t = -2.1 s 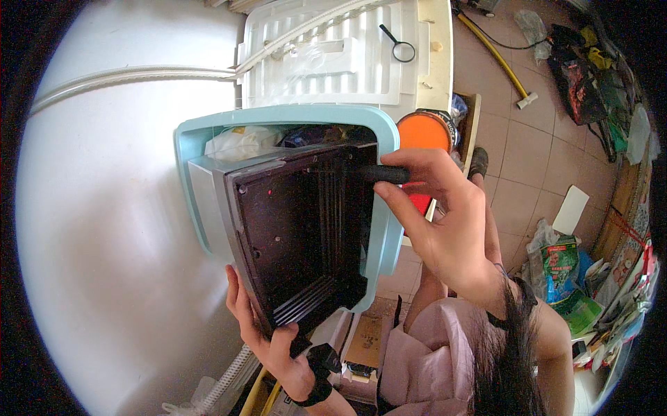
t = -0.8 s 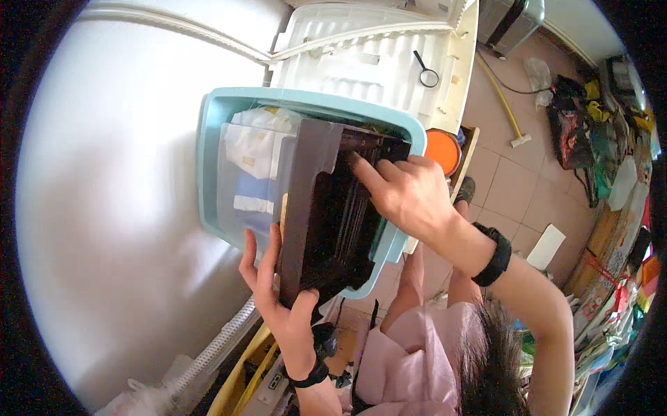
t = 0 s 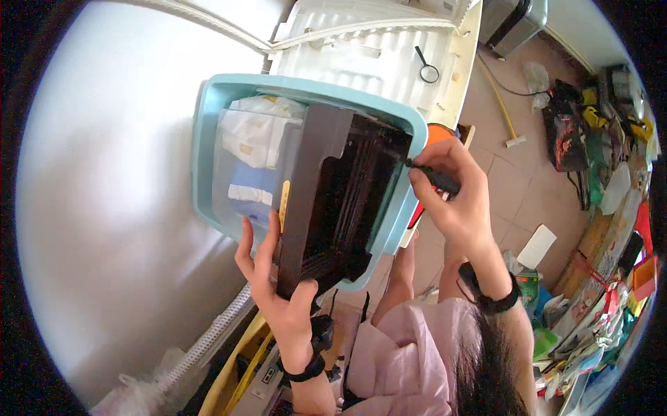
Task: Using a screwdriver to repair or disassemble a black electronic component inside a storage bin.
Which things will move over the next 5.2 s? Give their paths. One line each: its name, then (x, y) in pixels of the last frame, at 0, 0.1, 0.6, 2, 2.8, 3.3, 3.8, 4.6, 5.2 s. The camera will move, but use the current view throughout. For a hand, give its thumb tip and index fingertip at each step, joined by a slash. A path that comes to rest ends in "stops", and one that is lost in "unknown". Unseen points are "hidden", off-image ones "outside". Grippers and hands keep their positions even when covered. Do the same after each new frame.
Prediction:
black-handled screwdriver: (425, 173) (422, 175) (376, 163) (384, 161) (377, 156) (377, 159) (384, 150) (393, 149) (401, 162)
left hand: (307, 279)/(273, 215) (307, 279)/(271, 214) (306, 283)/(268, 217) (285, 273)/(287, 271) (295, 280)/(260, 227) (302, 289)/(257, 222) (300, 290)/(258, 222) (304, 286)/(263, 220) (369, 327)/(306, 319)
right hand: (419, 171)/(424, 162) (421, 180)/(425, 167) (379, 186)/(397, 166) (383, 185)/(395, 168) (385, 177)/(392, 160) (387, 172)/(393, 155) (391, 169)/(395, 150) (392, 165)/(393, 142) (390, 175)/(394, 156)

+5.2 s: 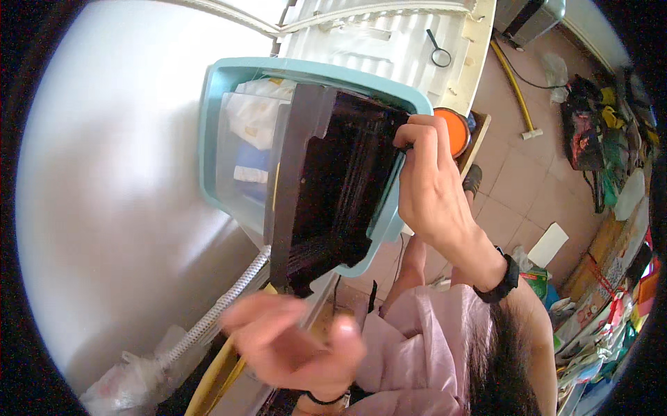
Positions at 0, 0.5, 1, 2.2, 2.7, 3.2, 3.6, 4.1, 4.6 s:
black-handled screwdriver: (404, 147) (404, 154) (404, 145) (397, 151) (398, 151) (399, 147) (408, 157) (397, 161) (403, 138)
left hand: (353, 314)/(290, 300) (389, 137)/(398, 164) (383, 137)/(403, 145) (376, 140)/(401, 135) (377, 137)/(398, 133) (377, 142)/(397, 136) (388, 148)/(405, 146) (373, 145)/(398, 143) (388, 144)/(402, 144)
right hand: (392, 160)/(397, 140) (396, 167)/(404, 149) (413, 168)/(422, 154) (412, 175)/(418, 152) (410, 171)/(418, 149) (406, 167)/(416, 143) (409, 162)/(418, 145) (407, 144)/(415, 136) (412, 137)/(416, 137)

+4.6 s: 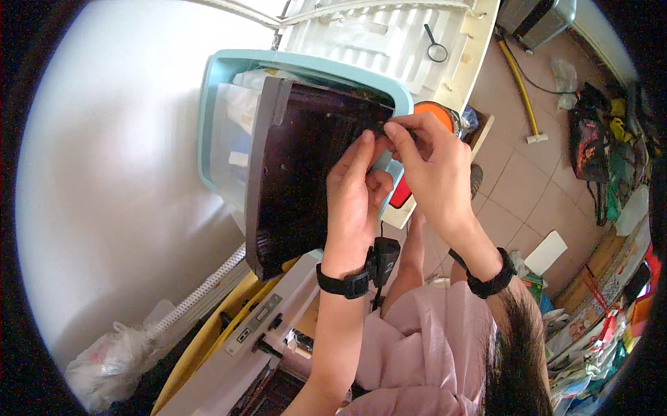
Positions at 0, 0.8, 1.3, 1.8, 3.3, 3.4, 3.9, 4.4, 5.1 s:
black-handled screwdriver: (384, 130) (382, 136) (385, 128) (380, 130) (330, 103) (337, 102) (379, 126) (372, 129) (354, 129)
left hand: (367, 135)/(384, 136) (353, 135)/(370, 138) (350, 131)/(356, 137) (343, 132)/(328, 127) (346, 137)/(332, 125) (344, 136)/(331, 124) (344, 139)/(332, 124) stops
right hand: (391, 129)/(397, 130) (391, 135)/(400, 131) (392, 126)/(398, 128) (382, 138)/(394, 133) (339, 103)/(348, 97) (342, 110)/(351, 102) (383, 136)/(389, 126) (382, 134)/(387, 122) (358, 138)/(363, 124)

